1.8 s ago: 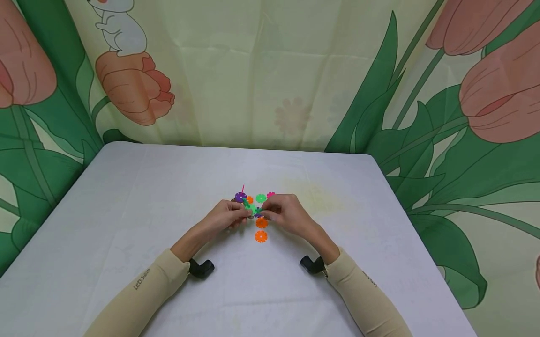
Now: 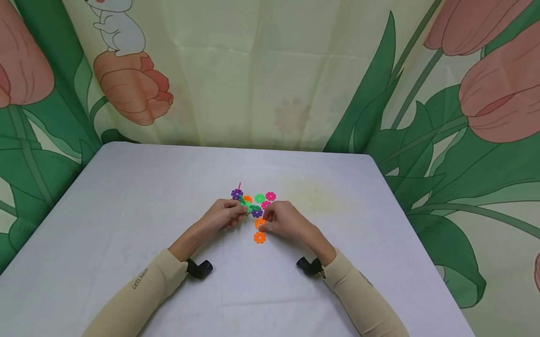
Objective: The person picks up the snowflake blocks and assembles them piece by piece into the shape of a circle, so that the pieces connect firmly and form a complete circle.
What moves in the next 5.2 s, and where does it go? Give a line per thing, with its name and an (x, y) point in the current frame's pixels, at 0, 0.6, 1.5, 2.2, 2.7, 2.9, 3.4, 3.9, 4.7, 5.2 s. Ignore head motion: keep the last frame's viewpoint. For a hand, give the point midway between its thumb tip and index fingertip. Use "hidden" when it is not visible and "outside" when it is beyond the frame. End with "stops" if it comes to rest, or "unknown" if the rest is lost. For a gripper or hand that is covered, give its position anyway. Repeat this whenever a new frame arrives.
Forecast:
orange snowflake block: (261, 225) (263, 221) (267, 212) (267, 211) (266, 210) (266, 210) (265, 210) (264, 213) (262, 213) (257, 216)
right hand: (264, 227) (268, 221) (271, 211) (272, 211) (272, 209) (272, 210) (271, 212) (270, 215) (267, 215) (265, 222)

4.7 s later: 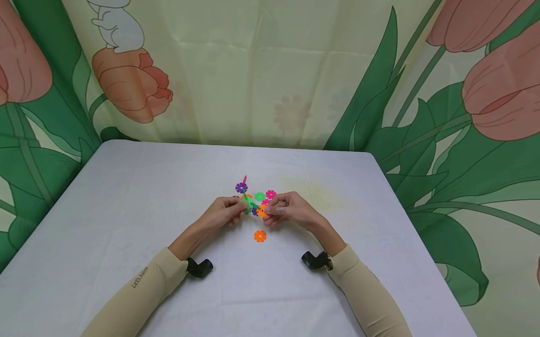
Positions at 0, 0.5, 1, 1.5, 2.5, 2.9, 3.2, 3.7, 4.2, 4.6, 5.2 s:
orange snowflake block: (262, 212) (257, 215) (257, 214) (255, 214) (255, 213) (255, 213) (256, 213) (256, 212) (256, 211) (254, 210) (253, 207)
orange snowflake block: (260, 236) (260, 236) (260, 236) (260, 236) (267, 234) (266, 229) (265, 214) (264, 215) (264, 212) (262, 210) (260, 207)
left hand: (249, 210) (253, 214) (255, 221) (253, 219) (254, 219) (254, 218) (254, 218) (254, 217) (253, 217) (252, 215) (252, 212)
right hand: (268, 214) (265, 221) (264, 221) (262, 239) (270, 235) (271, 229) (270, 217) (269, 217) (268, 216) stops

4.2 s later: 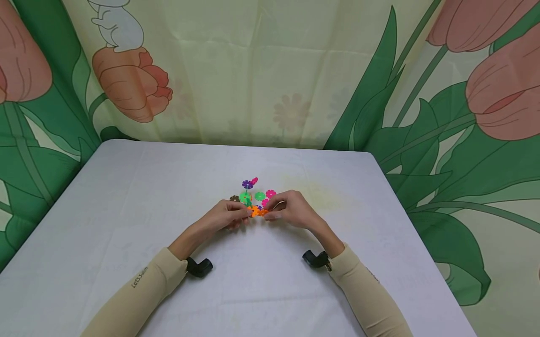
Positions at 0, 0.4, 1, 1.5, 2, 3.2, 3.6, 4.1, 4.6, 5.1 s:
orange snowflake block: (256, 212) (254, 210) (252, 207) (252, 206) (251, 207) (248, 204) stops
right hand: (267, 216) (266, 215) (266, 213) (265, 211) (265, 212) (270, 206) stops

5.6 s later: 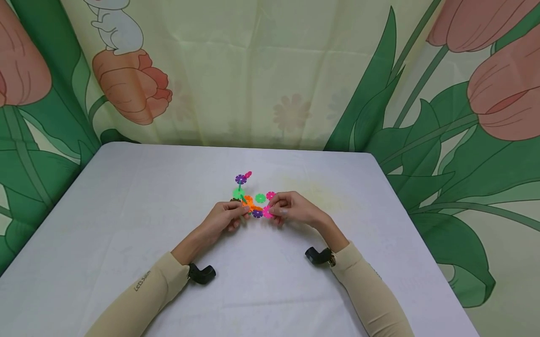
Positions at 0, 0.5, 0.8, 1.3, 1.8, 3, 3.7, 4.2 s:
pink snowflake block: (267, 213) (266, 212) (265, 213) (265, 213) (265, 214) (259, 210) (256, 213) (254, 212)
right hand: (272, 213) (271, 213) (271, 214) (271, 214) (270, 214) (264, 211) (261, 215) (277, 200)

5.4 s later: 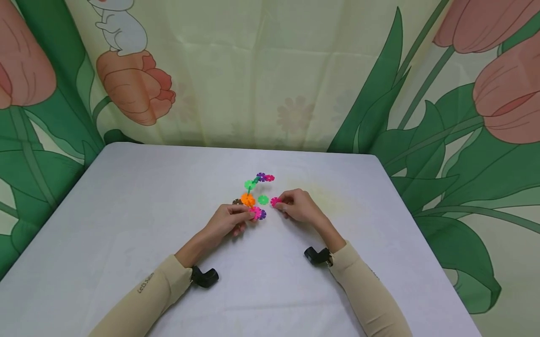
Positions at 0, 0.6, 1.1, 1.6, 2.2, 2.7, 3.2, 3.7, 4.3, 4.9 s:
pink snowflake block: (275, 201) (266, 212) (264, 211) (264, 211) (263, 210) (262, 209) stops
right hand: (277, 208) (271, 218) (267, 218) (268, 217) (267, 216) (265, 216) (264, 215) stops

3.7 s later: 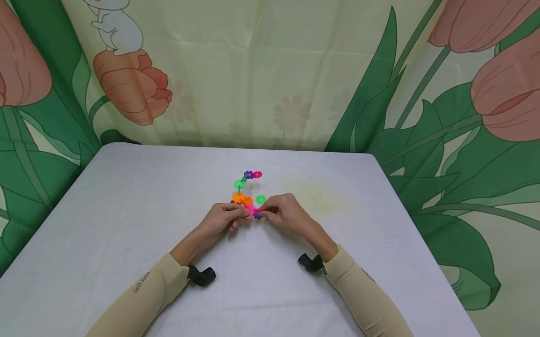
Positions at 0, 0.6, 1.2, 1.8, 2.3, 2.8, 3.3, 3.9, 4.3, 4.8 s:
purple snowflake block: (258, 215) (258, 215) (258, 215) (258, 215) (258, 213) (262, 216) (266, 217) (268, 210) stops
right hand: (261, 215) (260, 216) (258, 215) (263, 215) (260, 218) (265, 217) (269, 216) (271, 210) stops

